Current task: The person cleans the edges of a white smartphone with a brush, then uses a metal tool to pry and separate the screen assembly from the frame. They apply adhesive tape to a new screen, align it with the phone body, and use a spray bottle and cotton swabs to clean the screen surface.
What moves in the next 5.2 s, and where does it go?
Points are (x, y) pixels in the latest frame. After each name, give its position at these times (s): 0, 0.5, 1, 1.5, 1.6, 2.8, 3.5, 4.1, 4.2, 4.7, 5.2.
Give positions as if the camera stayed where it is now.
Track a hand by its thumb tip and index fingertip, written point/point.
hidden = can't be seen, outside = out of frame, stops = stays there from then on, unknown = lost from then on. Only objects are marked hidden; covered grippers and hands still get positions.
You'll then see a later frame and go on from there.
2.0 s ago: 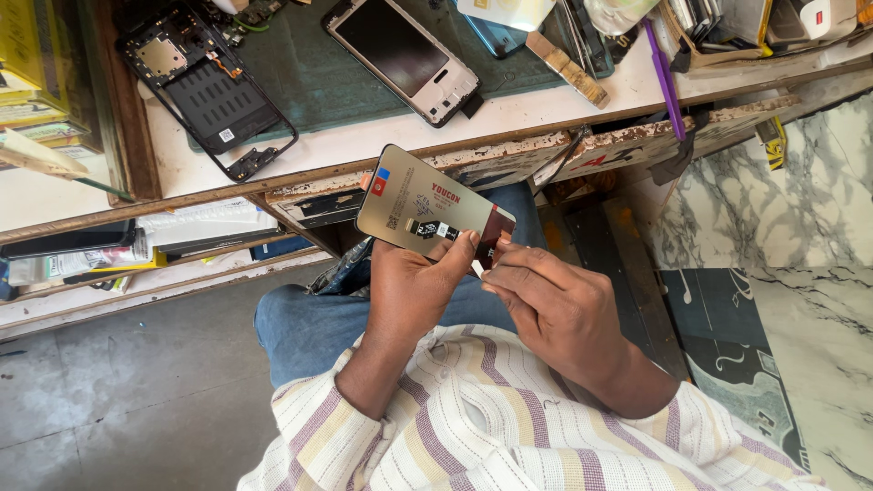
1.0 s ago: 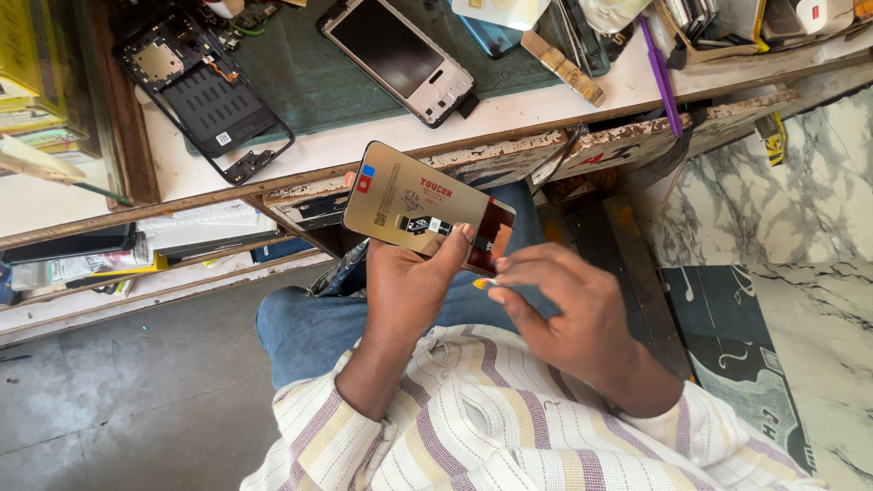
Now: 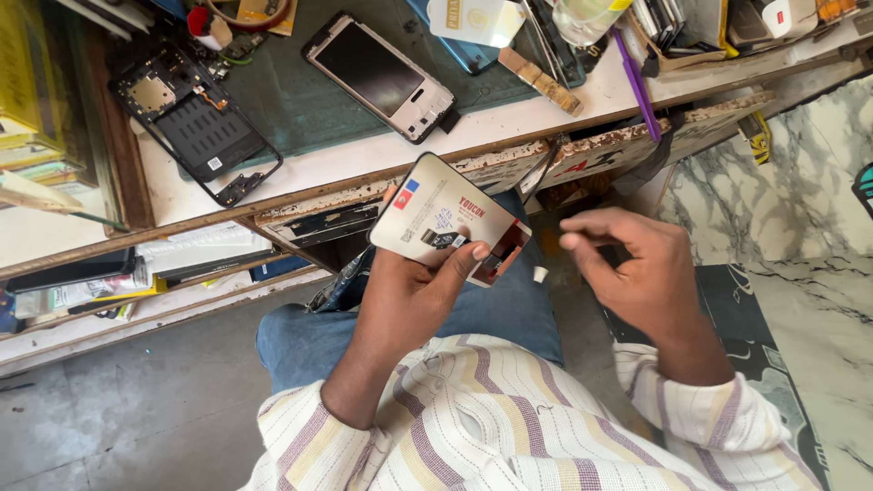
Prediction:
replacement phone screen with flex cable: (449, 221) (456, 224) (457, 230) (529, 261) (541, 261) (688, 153) (705, 156) (820, 129) (792, 126) (652, 148) (569, 172)
white phone frame with black centre: (379, 76) (379, 76) (379, 76) (379, 76) (379, 76) (402, 64) (395, 85) (373, 235) (380, 244) (387, 242) (398, 248)
left hand: (479, 250)/(473, 229) (482, 239)/(484, 228) (480, 238)/(491, 221) (549, 258)/(560, 250) (557, 259)/(569, 243) (350, 74)/outside (387, 130)/(359, 5) (358, 263)/(296, 148) (357, 274)/(305, 156) (365, 277)/(334, 163) (385, 287)/(363, 165)
right hand: (567, 242)/(567, 223) (505, 308)/(511, 271) (527, 273)/(528, 244) (599, 300)/(506, 270) (606, 305)/(507, 270) (667, 221)/(678, 149) (683, 225)/(684, 143) (742, 232)/(729, 137) (720, 234)/(708, 141) (609, 246)/(606, 154) (550, 271)/(551, 158)

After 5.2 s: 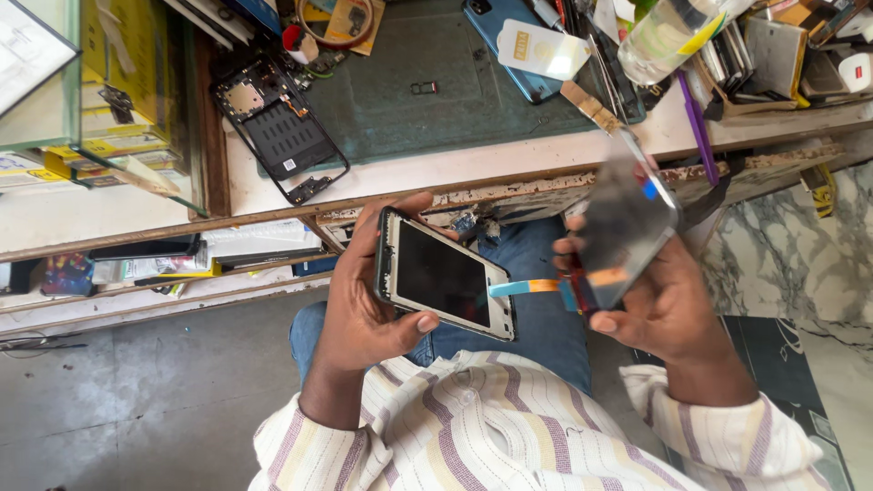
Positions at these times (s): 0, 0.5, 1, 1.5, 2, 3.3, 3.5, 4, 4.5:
replacement phone screen with flex cable: (625, 225) (501, 247) (454, 262) (453, 273) (448, 277) (407, 278) (412, 277) (433, 287) (495, 307)
white phone frame with black centre: (445, 277) (436, 280) (426, 276) (430, 287) (424, 290) (400, 295) (407, 294) (426, 303) (477, 305)
left hand: (437, 319)/(426, 200) (431, 315)/(424, 210) (438, 305)/(423, 205) (440, 311)/(430, 210) (432, 311)/(426, 217) (357, 275)/(374, 221) (361, 274)/(381, 225) (388, 277)/(397, 229) (500, 304)/(439, 220)
right hand: (596, 320)/(607, 209) (519, 335)/(506, 239) (485, 333)/(472, 248) (481, 349)/(471, 264) (480, 351)/(472, 268) (497, 328)/(478, 289) (499, 323)/(482, 289) (508, 367)/(485, 286) (511, 379)/(471, 290)

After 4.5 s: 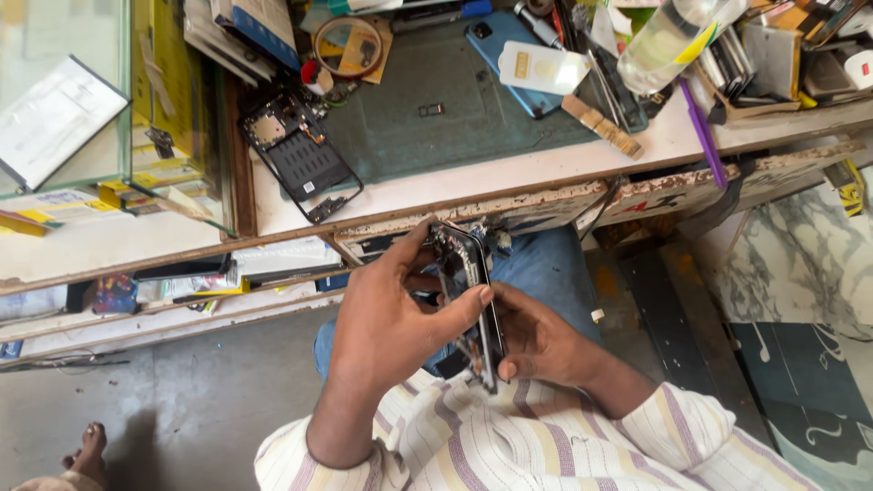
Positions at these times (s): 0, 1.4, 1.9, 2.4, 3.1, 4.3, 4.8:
replacement phone screen with flex cable: (484, 303) (515, 145) hidden hidden hidden hidden hidden
white phone frame with black centre: (465, 300) (364, 330) (361, 335) (333, 285) (389, 303) (503, 312) (515, 318)
clear spray bottle: (671, 41) (671, 41) (671, 41) (671, 41) outside (648, 335) (613, 308)
left hand: (483, 297)/(430, 224) (326, 309)/(351, 250) (318, 318)/(342, 258) (277, 249)/(312, 209) (342, 257)/(390, 218) (463, 247)/(533, 237) (488, 254)/(555, 261)
right hand: (501, 371)/(467, 291) (569, 165)/(502, 140) unknown

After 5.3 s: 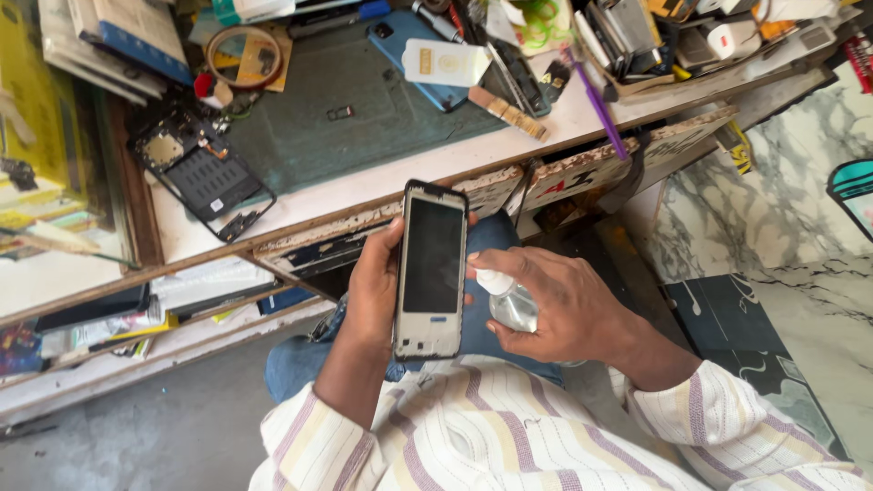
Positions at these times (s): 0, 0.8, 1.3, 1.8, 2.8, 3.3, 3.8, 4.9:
white phone frame with black centre: (431, 270) (395, 222) (388, 207) (434, 210) (431, 199) (414, 183) (413, 186) (362, 240)
clear spray bottle: (518, 306) (501, 323) (494, 314) (556, 291) (534, 304) (505, 310) (500, 288) (693, 78)
left hand: (394, 224)/(451, 204) (338, 194)/(361, 133) (322, 208)/(325, 128) (444, 279)/(375, 168) (443, 289)/(359, 222) (433, 276)/(351, 203) (432, 273)/(362, 202) (380, 307)/(307, 219)
right hand: (493, 327)/(476, 253) (479, 342)/(463, 262) (468, 332)/(466, 245) (514, 302)/(537, 201) (498, 325)/(495, 190) (472, 336)/(468, 223) (464, 303)/(469, 201) (654, 56)/outside

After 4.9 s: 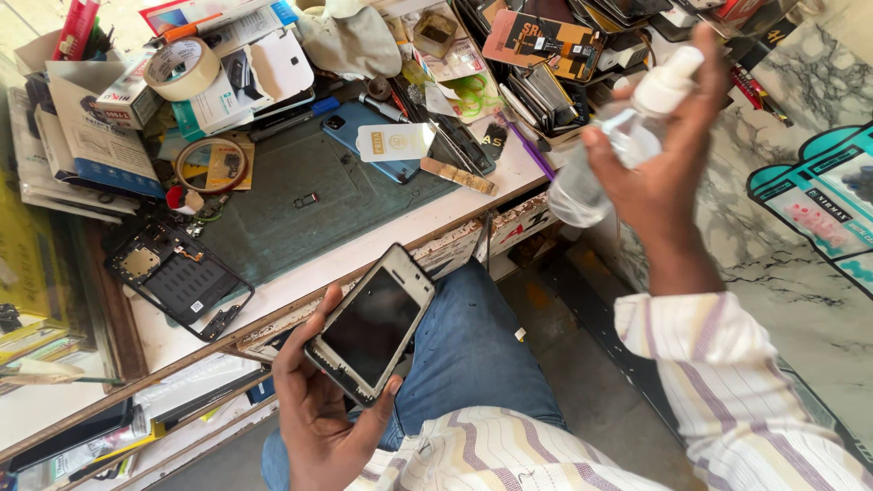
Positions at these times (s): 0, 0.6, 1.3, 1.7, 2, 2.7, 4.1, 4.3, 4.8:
white phone frame with black centre: (371, 323) (374, 350) (368, 346) (375, 371) (360, 385) (369, 383) (399, 392) stops
clear spray bottle: (617, 147) (524, 93) stops
metal tweezers: (456, 147) (456, 147) (456, 147) (457, 142) (459, 137) (464, 122) (428, 300) (427, 304) (417, 363)
left hand: (396, 381)/(321, 314) (382, 389)/(308, 319) (348, 373)/(298, 308) (317, 383)/(326, 311) (293, 380)/(325, 301) (302, 341)/(355, 291) (349, 329)/(403, 294) (344, 331)/(400, 291) (343, 328)/(395, 291)
right hand: (584, 131)/(694, 54) (492, 87)/(575, 23) (512, 95)/(533, 48) (435, 152)/(463, 127) (450, 141)/(467, 121) (470, 117)/(460, 99) (401, 310)/(399, 300) (403, 316)/(399, 308) (392, 364)/(388, 352)

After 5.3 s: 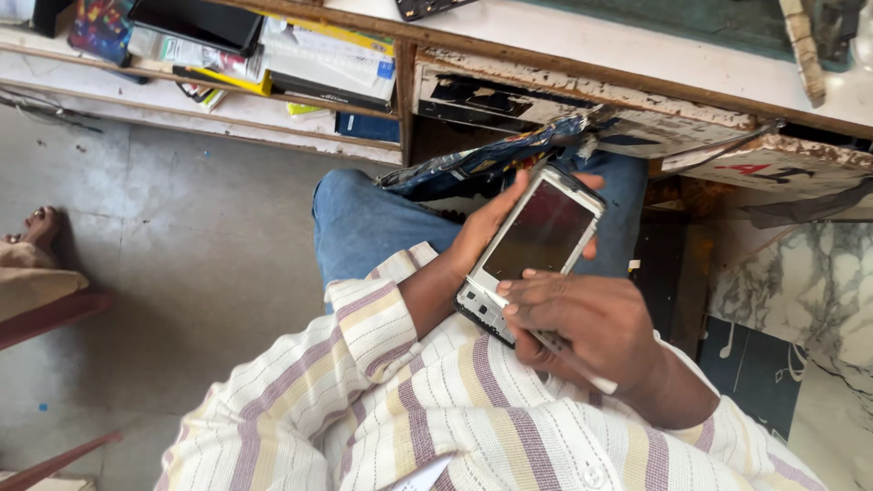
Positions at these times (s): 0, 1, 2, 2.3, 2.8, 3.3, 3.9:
white phone frame with black centre: (529, 252) (531, 259) (512, 305) (509, 312) (508, 311) (511, 317) (510, 318)
metal tweezers: (542, 337) (619, 326) (511, 256) (508, 263) stops
left hand: (517, 162)/(595, 185) (528, 172)/(593, 195) (547, 190)/(584, 226) (545, 190)/(575, 227) (545, 194)/(573, 238) (548, 198)/(584, 238) (550, 196)/(584, 230)
right hand: (503, 323)/(518, 314) (536, 317)/(531, 284) (491, 283)/(486, 274) (492, 290)/(483, 278) (506, 291)/(498, 289) (512, 290)/(509, 290) (508, 289)/(494, 286)

